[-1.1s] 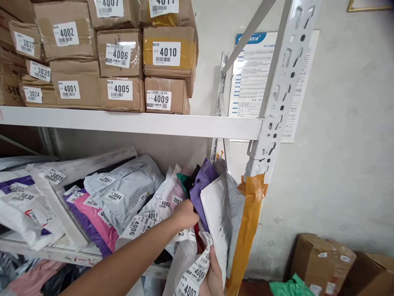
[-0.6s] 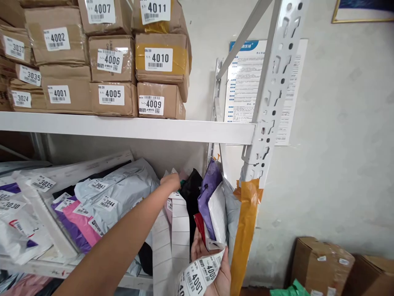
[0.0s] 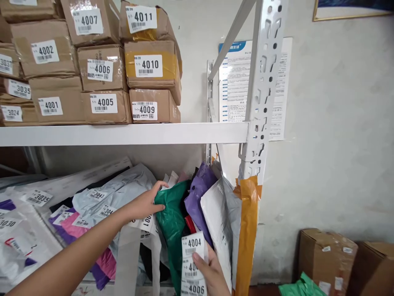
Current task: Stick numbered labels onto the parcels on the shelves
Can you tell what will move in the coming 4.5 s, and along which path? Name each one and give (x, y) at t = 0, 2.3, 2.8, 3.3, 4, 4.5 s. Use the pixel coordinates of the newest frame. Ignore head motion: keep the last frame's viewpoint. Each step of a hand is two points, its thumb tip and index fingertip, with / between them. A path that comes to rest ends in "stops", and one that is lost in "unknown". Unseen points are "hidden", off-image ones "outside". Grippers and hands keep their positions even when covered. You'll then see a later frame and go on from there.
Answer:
strip of numbered labels: (193, 267) hidden (227, 258) (223, 257) (190, 282) (192, 283)
long looped label strip: (132, 251) (183, 257) (184, 253) (163, 248) (152, 262) (165, 267)
green mailer bag: (172, 218) (175, 196) (175, 204) (171, 199) (169, 192) (169, 192)
black mailer bag: (192, 183) (192, 183) (192, 183) (190, 215) (186, 217) (187, 208)
purple mailer bag: (198, 197) hidden (213, 197) (210, 197) (201, 201) (201, 201)
white padded mailer: (215, 222) hidden (222, 213) (220, 213) (217, 227) (217, 227)
label 4004: (193, 243) (169, 197) (165, 199) stops
left hand: (164, 206)/(166, 191) (193, 202)/(186, 194) (197, 200)/(202, 201) (180, 215)/(187, 210) (178, 222)/(187, 216) (183, 213)/(184, 203)

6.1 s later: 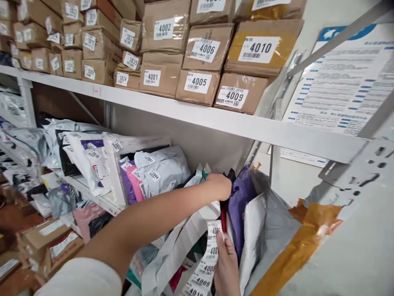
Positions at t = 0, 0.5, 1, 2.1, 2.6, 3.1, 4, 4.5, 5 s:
strip of numbered labels: (206, 267) (211, 261) (199, 265) hidden hidden (225, 276) (249, 288) (231, 268) (211, 266)
long looped label strip: (179, 247) (180, 242) (185, 246) (194, 233) (204, 264) (205, 255) (200, 250) (198, 247) (193, 238)
black mailer bag: (229, 185) (223, 194) (222, 194) (227, 186) stops
red mailer bag: (223, 220) (223, 220) (223, 220) (211, 262) (217, 255) (229, 232) (233, 220) (227, 228) (238, 262)
purple mailer bag: (240, 206) (240, 206) (240, 206) (240, 206) (240, 206) (240, 206) (250, 207) (232, 197) (232, 197)
white padded mailer: (252, 234) (252, 234) (252, 234) (252, 234) (252, 234) (252, 234) (264, 229) (255, 234) (255, 234)
left hand: (222, 195)/(223, 192) (214, 209)/(220, 202) (212, 210)/(214, 209) (225, 220)/(228, 218) (230, 208)/(231, 204) (222, 213)/(225, 206) (206, 217)/(207, 207) (215, 222)/(217, 217) (222, 226)/(215, 227)
right hand: (217, 235)/(215, 238) (230, 235)/(224, 229) (211, 236)/(210, 230) unknown

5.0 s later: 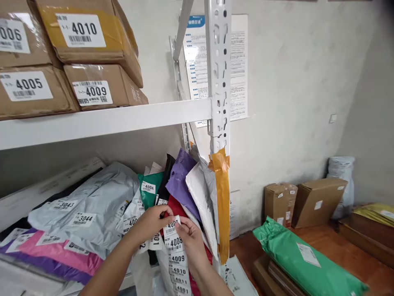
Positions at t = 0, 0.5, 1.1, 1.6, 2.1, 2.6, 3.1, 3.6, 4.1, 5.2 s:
strip of numbered labels: (177, 259) (175, 275) (179, 265) (202, 278) (207, 267) (207, 270) (203, 268) (180, 257) (184, 287) (194, 267)
long looped label strip: (154, 251) (150, 282) (151, 269) (170, 249) (174, 254) (176, 257) (166, 262) (147, 252) (153, 280) (161, 257)
purple mailer bag: (180, 181) (180, 181) (180, 181) (180, 181) (180, 181) (189, 181) (185, 182) stops
left hand: (175, 215)/(173, 220) (173, 219)/(171, 222) (172, 220)/(172, 222) (184, 189)/(189, 187) (182, 201)/(178, 186) (183, 200)/(184, 190) (178, 210)/(183, 202) (182, 213)/(179, 211) (180, 210)/(177, 210) (171, 202)/(166, 198)
right hand: (177, 224)/(174, 219) (175, 227)/(176, 229) (177, 235)/(171, 238) (200, 256)/(196, 248) (202, 231)/(197, 224) (219, 216)/(209, 215) (200, 237)/(198, 229) (180, 215)/(178, 215) (178, 224)/(180, 225) (196, 223)/(193, 215)

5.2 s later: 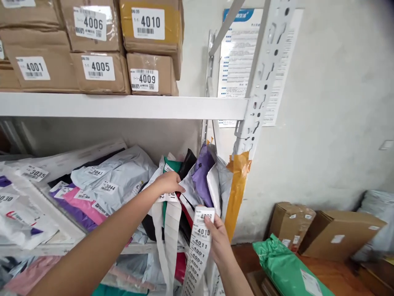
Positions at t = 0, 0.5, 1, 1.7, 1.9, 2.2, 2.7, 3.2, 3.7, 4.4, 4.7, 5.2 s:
strip of numbered labels: (198, 251) (183, 232) (185, 235) (195, 215) (188, 213) (184, 214) (185, 217) (186, 219) (205, 241) (197, 250) (197, 250) (206, 247)
long looped label strip: (169, 234) (160, 226) (160, 224) (165, 213) (164, 209) (162, 212) (163, 215) (161, 216) (170, 213) (176, 228) stops
purple mailer bag: (203, 174) (203, 174) (203, 174) (201, 165) (202, 163) (202, 164) (201, 165) (201, 165) (202, 175) (199, 162) stops
label 4010: hidden hidden hidden (200, 185) (194, 181) (192, 184) (191, 184) (192, 185) (194, 177) hidden hidden hidden
left hand: (183, 190)/(179, 186) (179, 194)/(186, 193) (188, 189)/(186, 188) (192, 179)/(194, 178) (195, 178)/(191, 181) (194, 177)/(187, 182) (196, 181)/(184, 184) (195, 180)/(187, 183) (192, 182)/(192, 172) (196, 177)/(189, 180) (197, 176)/(190, 178) (197, 177)/(199, 178)
right hand: (206, 214)/(203, 207) (187, 192)/(182, 195) (189, 191)/(186, 193) (202, 186)/(194, 185) (195, 182)/(188, 186) (196, 183)/(189, 189) (193, 185)/(188, 189) (199, 184)/(193, 195) (207, 219)/(209, 234) (196, 228)/(205, 240) (196, 230)/(202, 241) (211, 219)/(203, 221)

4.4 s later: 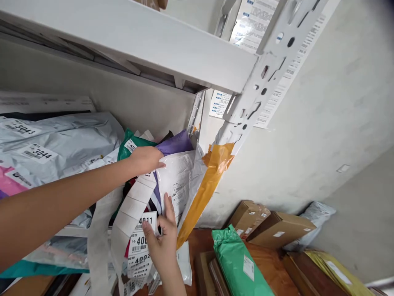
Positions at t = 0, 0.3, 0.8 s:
strip of numbered labels: (140, 247) (142, 247) (152, 245)
left hand: (166, 164)/(158, 165) (167, 163)/(159, 163) (166, 163)/(170, 165)
right hand: (148, 221)/(155, 236) (147, 223)/(151, 236) (167, 214)/(159, 214)

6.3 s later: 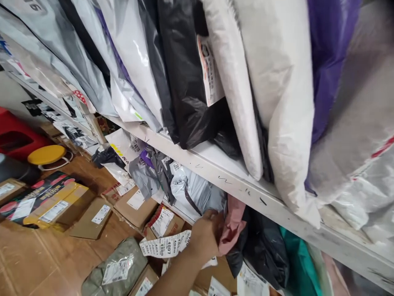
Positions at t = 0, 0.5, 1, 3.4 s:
strip of numbered labels: (166, 245) (158, 227) (174, 248) (181, 243)
long looped label strip: hidden hidden (161, 228) (139, 252)
pale blue mailer bag: (198, 193) (193, 184) (190, 186) (190, 192)
left hand: (215, 222)/(216, 210) (195, 199)/(195, 194) (173, 188)/(168, 192) (159, 205)/(175, 196)

